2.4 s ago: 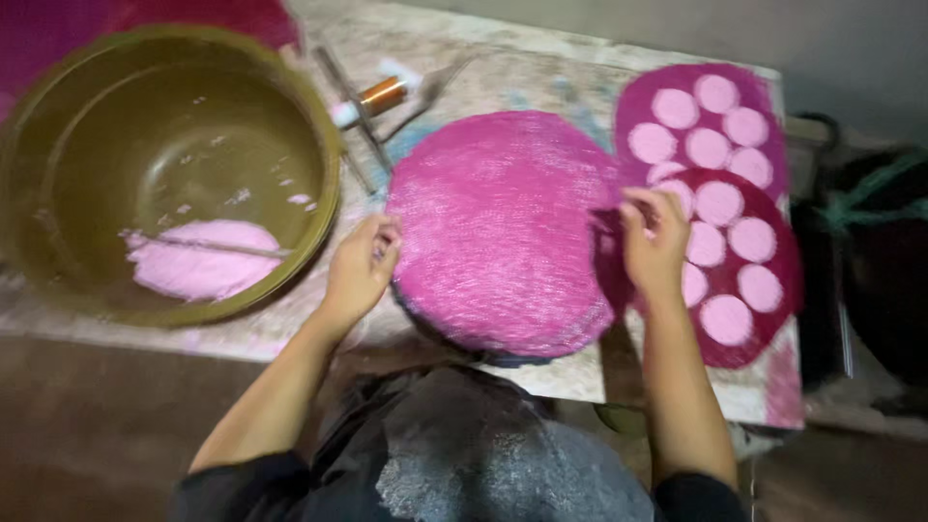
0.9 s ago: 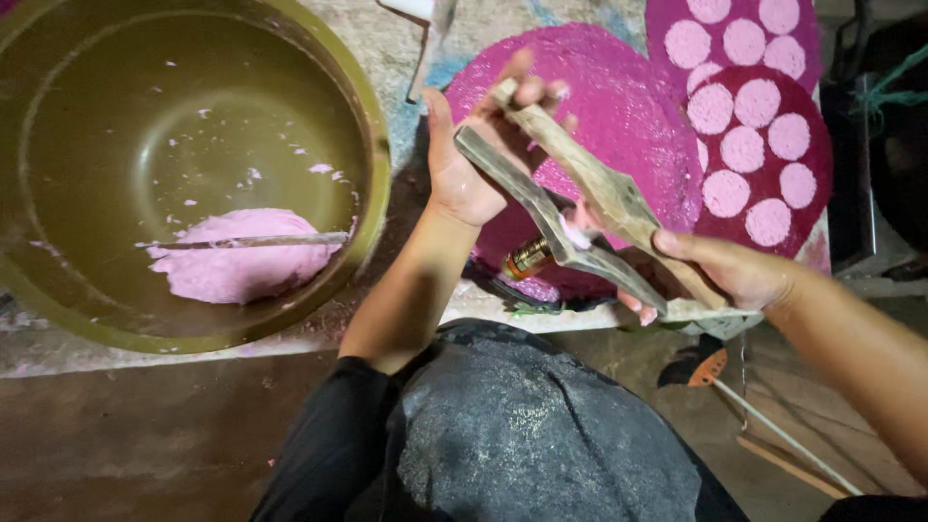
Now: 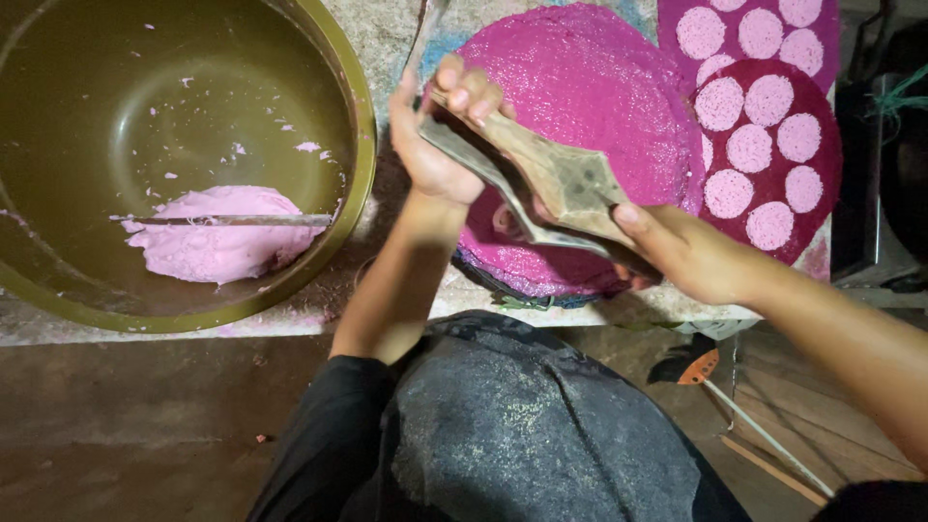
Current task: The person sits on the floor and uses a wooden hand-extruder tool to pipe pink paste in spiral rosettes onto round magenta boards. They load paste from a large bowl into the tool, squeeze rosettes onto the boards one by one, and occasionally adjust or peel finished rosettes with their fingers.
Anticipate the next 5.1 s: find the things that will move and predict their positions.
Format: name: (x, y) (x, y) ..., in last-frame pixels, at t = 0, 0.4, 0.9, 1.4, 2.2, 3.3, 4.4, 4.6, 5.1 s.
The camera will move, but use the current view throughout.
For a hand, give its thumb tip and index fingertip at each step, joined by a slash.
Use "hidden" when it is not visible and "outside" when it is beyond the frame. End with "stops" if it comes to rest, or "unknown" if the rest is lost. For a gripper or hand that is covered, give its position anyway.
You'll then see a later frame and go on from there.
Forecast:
wooden extruder handle with gold barrel: (510, 203) (507, 193) (506, 173) (510, 149) (581, 233) (644, 200) (698, 216) (699, 199) (557, 135)
tan wooden plunger with white piston: (566, 181) (557, 166) (551, 146) (552, 128) (632, 212) (693, 195) (756, 220) (758, 206) (623, 122)
left hand: (406, 69)/(441, 91) (390, 50)/(429, 72) (400, 33)/(433, 51) (413, 10)/(447, 29) (498, 182)/(523, 168) (551, 203)/(565, 180) (320, 72)/(342, 40) (307, 161)/(281, 158) (347, 187)/(320, 92)
right hand: (626, 206)/(623, 267) (611, 196)/(610, 254) (600, 174)/(601, 227) (601, 152)/(603, 199) (683, 251)/(651, 296) (716, 241)/(653, 254) (755, 279)/(685, 252) (756, 265)/(691, 230) (626, 216)/(603, 195)

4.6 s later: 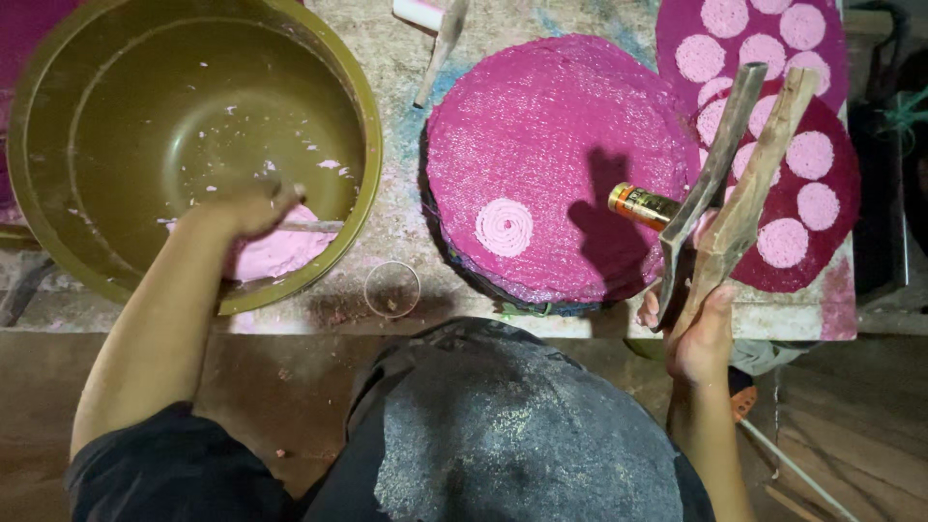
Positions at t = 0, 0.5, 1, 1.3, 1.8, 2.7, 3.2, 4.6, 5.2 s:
wooden extruder handle with gold barrel: (676, 225) (520, 162) (235, 224) (139, 206) (156, 219) (130, 260) (200, 247) (185, 208) (86, 224)
tan wooden plunger with white piston: (729, 232) (562, 151) (182, 164) (130, 145) (165, 189) (180, 344) (237, 129) (81, 87) outside
flat narrow spatula: (297, 226) (297, 226) (297, 226) (297, 226) hidden hidden hidden (253, 189) (263, 218)
left hand: (307, 187)/(288, 184) (323, 209)/(299, 125) (276, 275)/(285, 223) outside outside/(29, 163) (166, 268)/(202, 247) (221, 257)/(242, 250) (218, 217)/(238, 208) (114, 221)/(137, 205)
right hand: (735, 292)/(675, 257) (582, 239)/(571, 220) (305, 176)/(352, 231) (201, 141)/(265, 190) (226, 189)/(273, 200) (306, 285)/(342, 259) (282, 44)/outside (267, 197)/(240, 166) (326, 222)/(277, 196)

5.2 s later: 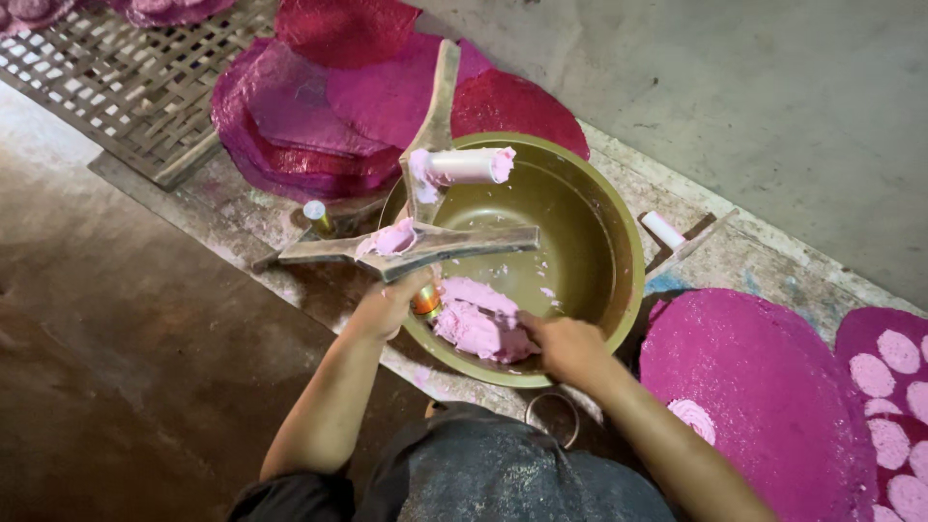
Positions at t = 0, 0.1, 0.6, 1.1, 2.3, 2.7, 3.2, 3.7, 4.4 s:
wooden extruder handle with gold barrel: (406, 258) (403, 265) (356, 312) (403, 308) (278, 224) (479, 285) (411, 284) (427, 294) (490, 314)
tan wooden plunger with white piston: (432, 162) (438, 175) (392, 221) (423, 228) (288, 203) stops
pale wooden plunger with white piston: (679, 246) (679, 246) (679, 246) (679, 246) (755, 191) (546, 211) (431, 205) (450, 214) (541, 251)
flat narrow spatula: (500, 315) (499, 316) (534, 326) (534, 326) (534, 326) (540, 307) (545, 291) (489, 324) (572, 317)
left hand: (429, 268)/(438, 262) (429, 278)/(438, 279) (377, 325)/(381, 313) (416, 322)/(423, 307) (339, 231)/(340, 215) (488, 311)/(498, 293) (451, 279)/(414, 238) (463, 286)/(441, 251) (504, 313)/(499, 253)
right hand: (546, 344)/(518, 304) (533, 346)/(510, 312) (529, 270)/(534, 211) (489, 267)/(490, 246) (710, 187)/(716, 180) (525, 265)/(524, 232) (565, 307)/(550, 294) (514, 354)/(509, 340) (605, 334)/(595, 318)

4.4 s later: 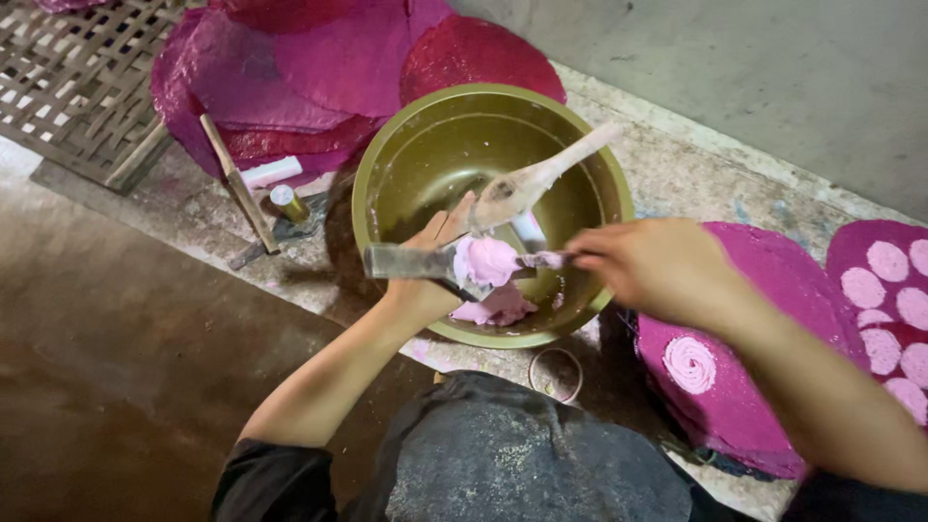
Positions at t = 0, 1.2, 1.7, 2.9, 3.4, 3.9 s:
wooden extruder handle with gold barrel: (471, 268) (470, 249) (458, 243) (405, 201) (425, 195) (483, 277)
pale wooden plunger with white piston: (515, 196) (533, 191) (529, 179) (428, 97) (442, 95) (588, 185)
flat narrow spatula: (554, 260) (517, 260) (506, 254) (482, 254) (491, 247) hidden
left hand: (485, 265)/(472, 204) (500, 261)/(497, 233) (485, 258)/(480, 198) (442, 189)/(396, 140) (455, 183)/(389, 119) (491, 266)/(495, 250)
right hand: (589, 273)/(579, 259) (565, 278)/(548, 254) (537, 275)/(532, 258) (500, 282)/(493, 247) (507, 270)/(499, 241) (648, 238)/(634, 152)

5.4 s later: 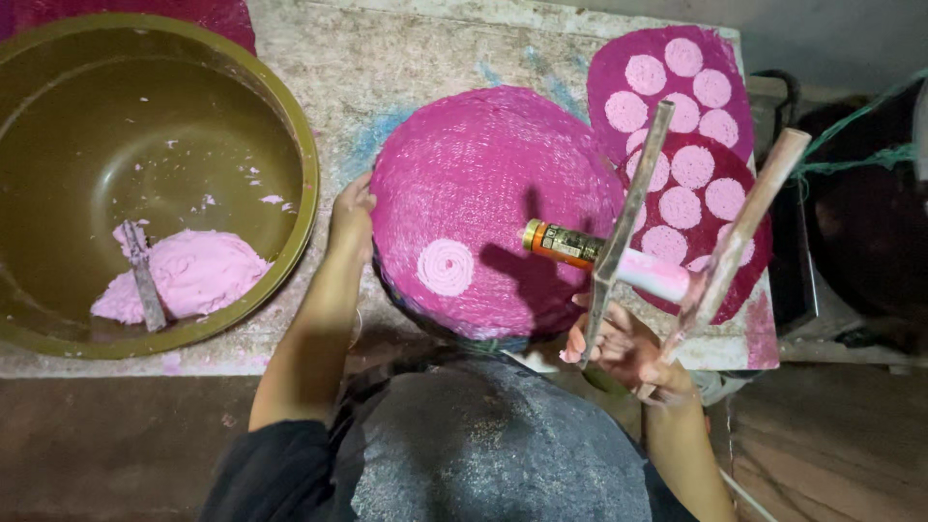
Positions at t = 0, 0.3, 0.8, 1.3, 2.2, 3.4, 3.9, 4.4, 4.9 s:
wooden extruder handle with gold barrel: (597, 254) (576, 242) (468, 286) (459, 237) (448, 216) (453, 194) (434, 213) (464, 263) (509, 259)
pale wooden plunger with white piston: (718, 268) (687, 256) (551, 259) (519, 223) (505, 198) (502, 170) (488, 187) (521, 244) (563, 242)
left hand: (381, 183)/(379, 153) (402, 267)/(389, 234) (386, 162)/(474, 114) (390, 128)/(412, 123) (359, 86)/(388, 91) (361, 54)/(396, 65) (335, 68)/(371, 71) (387, 119)/(424, 124) (452, 117)/(487, 127)
right hand: (647, 377)/(578, 301) (617, 361)/(571, 296) (598, 303)/(539, 347) (567, 264)/(539, 279) (553, 243)/(550, 287) (542, 216)/(544, 263) (536, 232)/(526, 284) (567, 285)/(539, 323) (602, 285)/(572, 328)

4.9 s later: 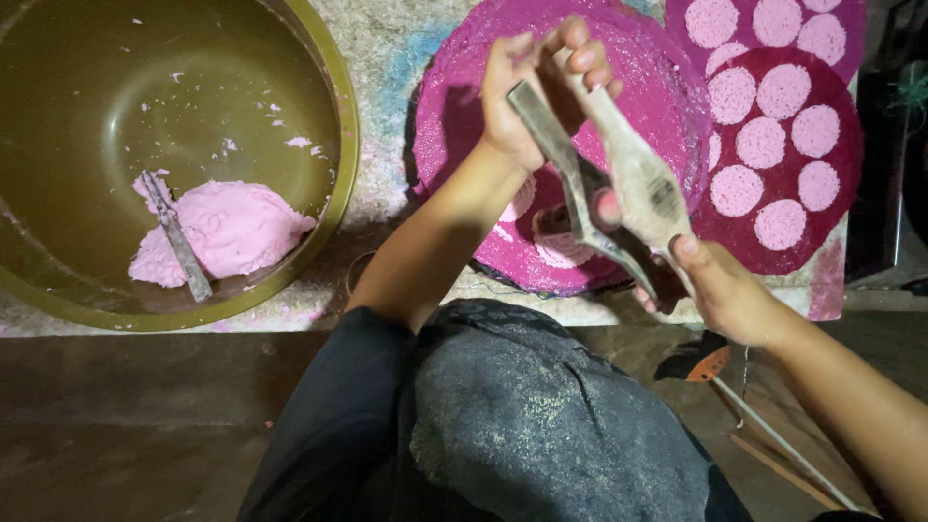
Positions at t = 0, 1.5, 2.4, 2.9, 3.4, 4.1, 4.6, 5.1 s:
wooden extruder handle with gold barrel: (580, 210) (650, 200) (151, 200) (571, 50) (808, 197) (631, 132) (537, 191) (522, 167)
pale wooden plunger with white piston: (648, 191) (762, 223) (152, 152) (734, 70) (911, 295) (753, 155) (596, 163) (574, 147)
left hand: (524, 32)/(571, 46) (515, 183)/(504, 149) (131, 252)/(121, 235) (481, 236)/(483, 181) (490, 208)/(505, 192) (241, 199)/(248, 151) (436, 30)/(473, 48) (413, 14)/(453, 40)
right hand: (685, 240)/(637, 281) (794, 298)/(656, 246) (210, 177)/(285, 195) (702, 144)/(613, 96) (898, 372)/(750, 260) (763, 234)/(655, 177) (640, 199)/(623, 249) (610, 186)/(616, 224)

